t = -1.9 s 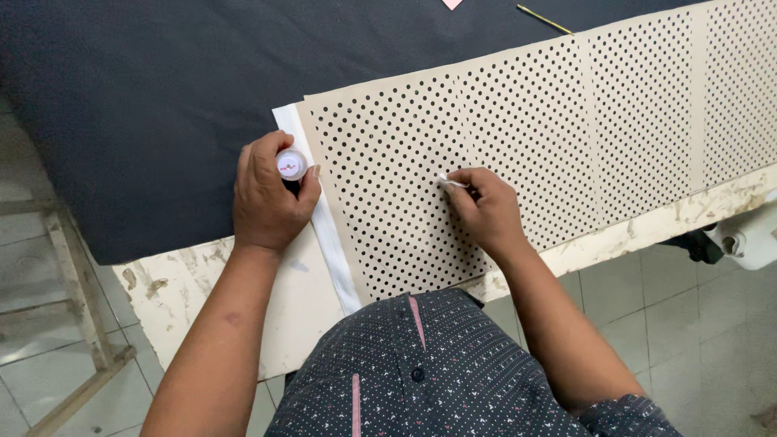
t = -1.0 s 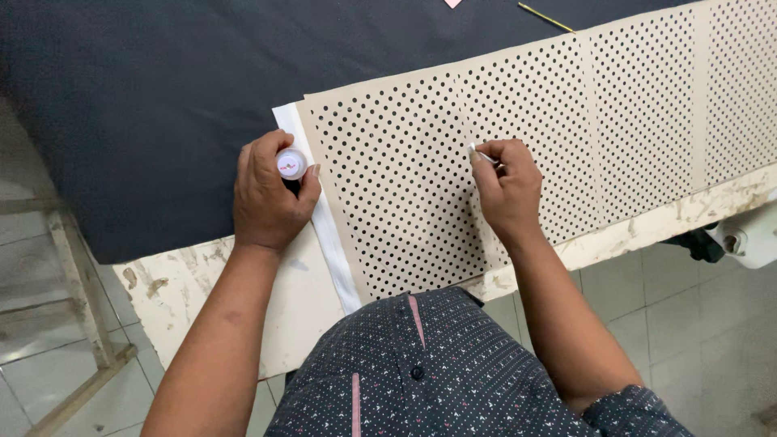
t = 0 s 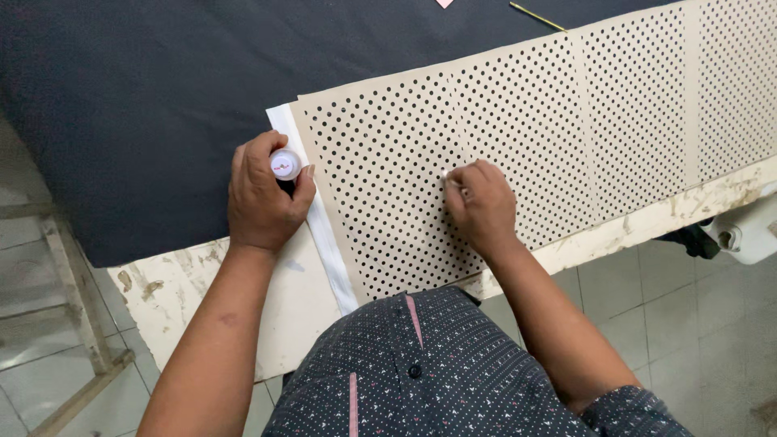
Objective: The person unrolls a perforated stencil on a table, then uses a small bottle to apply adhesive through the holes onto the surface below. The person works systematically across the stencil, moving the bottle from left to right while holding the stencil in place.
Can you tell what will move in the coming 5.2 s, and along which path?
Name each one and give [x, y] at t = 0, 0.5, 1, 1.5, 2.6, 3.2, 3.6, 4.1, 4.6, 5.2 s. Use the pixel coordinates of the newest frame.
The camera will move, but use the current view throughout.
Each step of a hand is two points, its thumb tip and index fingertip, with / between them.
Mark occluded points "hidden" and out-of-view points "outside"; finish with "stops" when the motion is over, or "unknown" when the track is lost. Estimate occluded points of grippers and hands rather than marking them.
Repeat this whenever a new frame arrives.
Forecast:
small plastic bottle with red label: [284, 164] [284, 164] [283, 164] [283, 159] [414, 279] [396, 274] [257, 223] [259, 221] [263, 220] [272, 224]
small white applicator swab: [452, 180] [442, 204] [437, 205] [501, 205] [451, 269] [428, 262] [449, 206] [435, 199] [432, 200] [455, 186]
left hand: [310, 170]/[280, 137] [308, 171]/[280, 138] [308, 170]/[280, 138] [311, 159]/[282, 129] [413, 293]/[421, 260] [387, 279]/[403, 256] [293, 216]/[257, 211] [288, 210]/[249, 210] [289, 209]/[253, 214] [304, 216]/[262, 204]
right hand: [446, 178]/[451, 180] [439, 206]/[444, 204] [438, 206]/[442, 204] [492, 208]/[495, 206] [457, 273]/[449, 265] [431, 269]/[424, 264] [451, 212]/[452, 205] [437, 201]/[441, 198] [437, 202]/[440, 200] [458, 191]/[459, 185]

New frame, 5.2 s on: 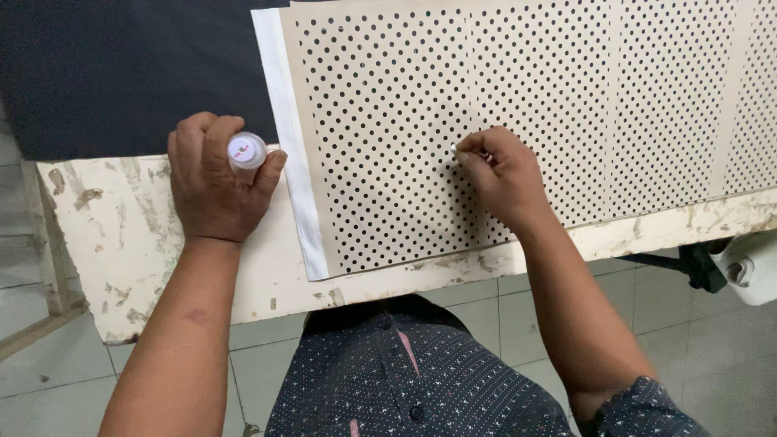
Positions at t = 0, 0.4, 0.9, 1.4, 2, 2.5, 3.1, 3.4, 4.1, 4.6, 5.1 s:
small plastic bottle with red label: [245, 152] [257, 154] [257, 153] [256, 153] [255, 154] [257, 153] [259, 153] [259, 153] [270, 158] [284, 157] [289, 159]
small white applicator swab: [459, 149] [432, 146] [434, 150] [467, 127] [431, 134] [433, 114] [430, 117] [462, 80] [324, 162] [337, 162] [339, 162]
left hand: [284, 152]/[237, 125] [294, 156]/[248, 136] [292, 156]/[248, 135] [289, 158]/[248, 134] [289, 157]/[249, 134] [290, 158]/[249, 131] [293, 155]/[249, 129] [294, 156]/[251, 130] [280, 148]/[251, 138] [281, 174]/[271, 129] [282, 178]/[276, 128]
right hand: [461, 155]/[464, 150] [437, 150]/[442, 147] [435, 152]/[441, 151] [468, 136]/[472, 133] [435, 137]/[441, 133] [437, 120]/[441, 117] [434, 120]/[439, 119] [463, 89]/[463, 89] [334, 164]/[322, 160] [332, 157]/[323, 156] [333, 157]/[322, 158]

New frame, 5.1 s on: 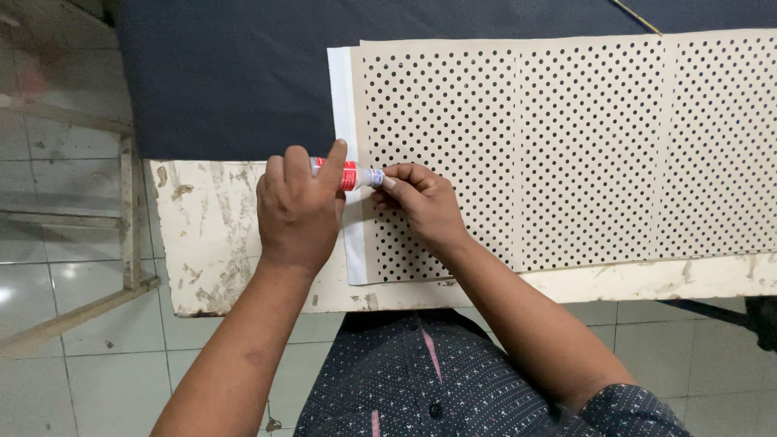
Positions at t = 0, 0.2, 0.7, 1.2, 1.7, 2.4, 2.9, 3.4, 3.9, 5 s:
small plastic bottle with red label: [346, 175] [345, 177] [346, 161] [350, 160] [353, 162] [356, 166] stops
small white applicator swab: [388, 181] [389, 181] [456, 150] [430, 136] [432, 135] [462, 109] [432, 119] [425, 118] [458, 99] [425, 98]
left hand: [338, 191]/[339, 148] [345, 193]/[339, 159] [368, 163]/[342, 139] [383, 164]/[349, 128] [384, 162]/[351, 133] [383, 159]/[356, 128] [381, 159]/[358, 137] stops
right hand: [384, 176]/[374, 176] [386, 178]/[376, 177] [453, 154]/[452, 147] [433, 141]/[436, 135] [425, 135]/[430, 132] [456, 111]/[461, 112] [427, 119]/[432, 118] [421, 119]/[429, 119] [450, 100]/[454, 102] [421, 97]/[429, 98]

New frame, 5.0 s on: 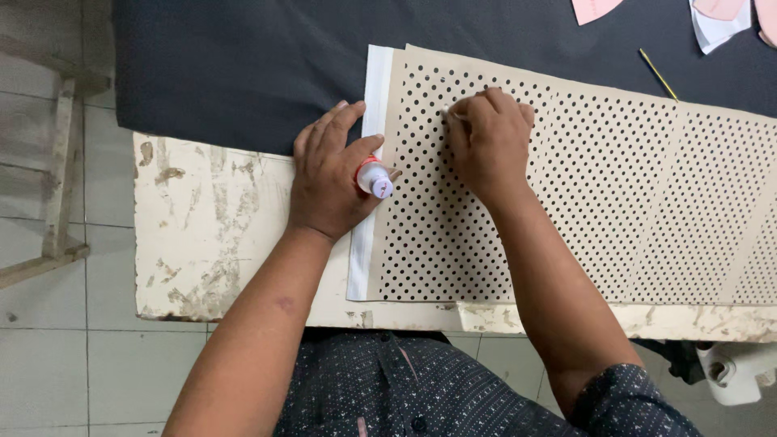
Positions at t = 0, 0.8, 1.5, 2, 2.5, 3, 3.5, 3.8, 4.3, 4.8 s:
small white applicator swab: [453, 115] [458, 107] [525, 90] [481, 181] [452, 172] [436, 158] [440, 162] [477, 157] [480, 175] [441, 181]
right hand: [450, 114]/[457, 116] [453, 105]/[460, 104] [515, 89]/[516, 93] [492, 183]/[485, 168] [454, 182]/[458, 178] [441, 164]/[448, 164] [443, 162]/[450, 164] [482, 159]/[480, 161] [481, 183]/[479, 175] [446, 188]/[451, 184]

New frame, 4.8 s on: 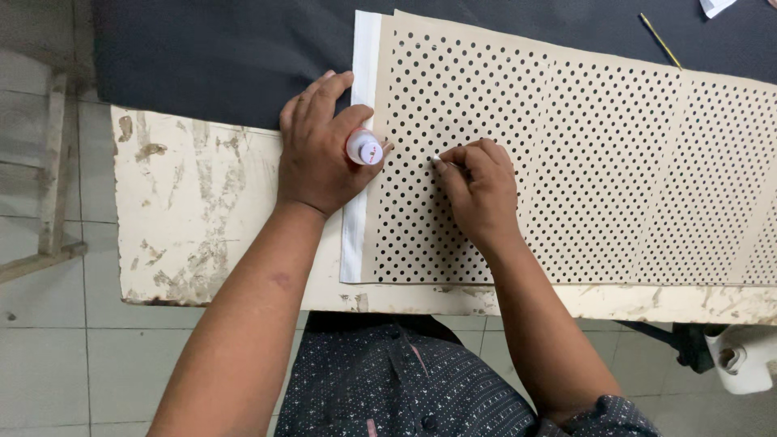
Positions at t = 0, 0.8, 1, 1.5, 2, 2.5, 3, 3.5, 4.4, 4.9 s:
small white applicator swab: [437, 159] [435, 156] [456, 142] [438, 171] [429, 168] [465, 156] [441, 193] [431, 188] [430, 180] hidden
right hand: [442, 166]/[447, 162] [435, 159]/[441, 159] [458, 146]/[460, 147] [439, 180]/[446, 177] [431, 172]/[439, 172] [468, 159]/[470, 160] [444, 199]/[449, 194] [431, 190]/[437, 191] [433, 178]/[436, 178] [489, 166]/[490, 166]

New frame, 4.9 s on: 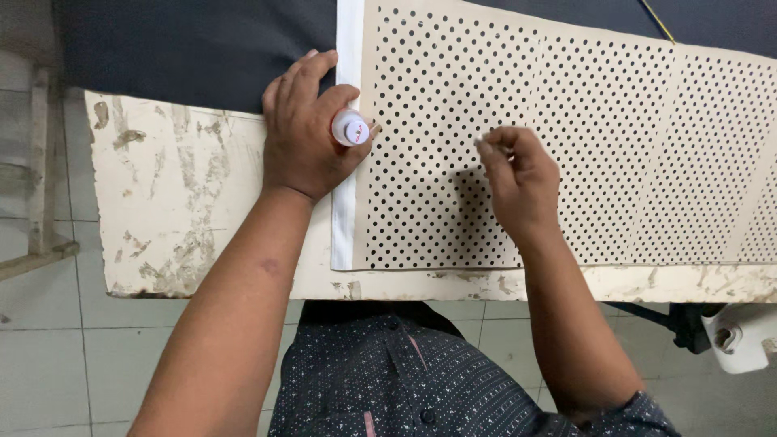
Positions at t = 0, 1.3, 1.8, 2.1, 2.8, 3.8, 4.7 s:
small white applicator swab: hidden [485, 169] [438, 185] [438, 186] [440, 177] [459, 198] [476, 183]
right hand: [481, 147]/[481, 147] [478, 171]/[483, 171] [437, 190]/[443, 188] [436, 192]/[443, 191] [437, 184]/[445, 183] [453, 201]/[461, 200] [470, 184]/[476, 186]

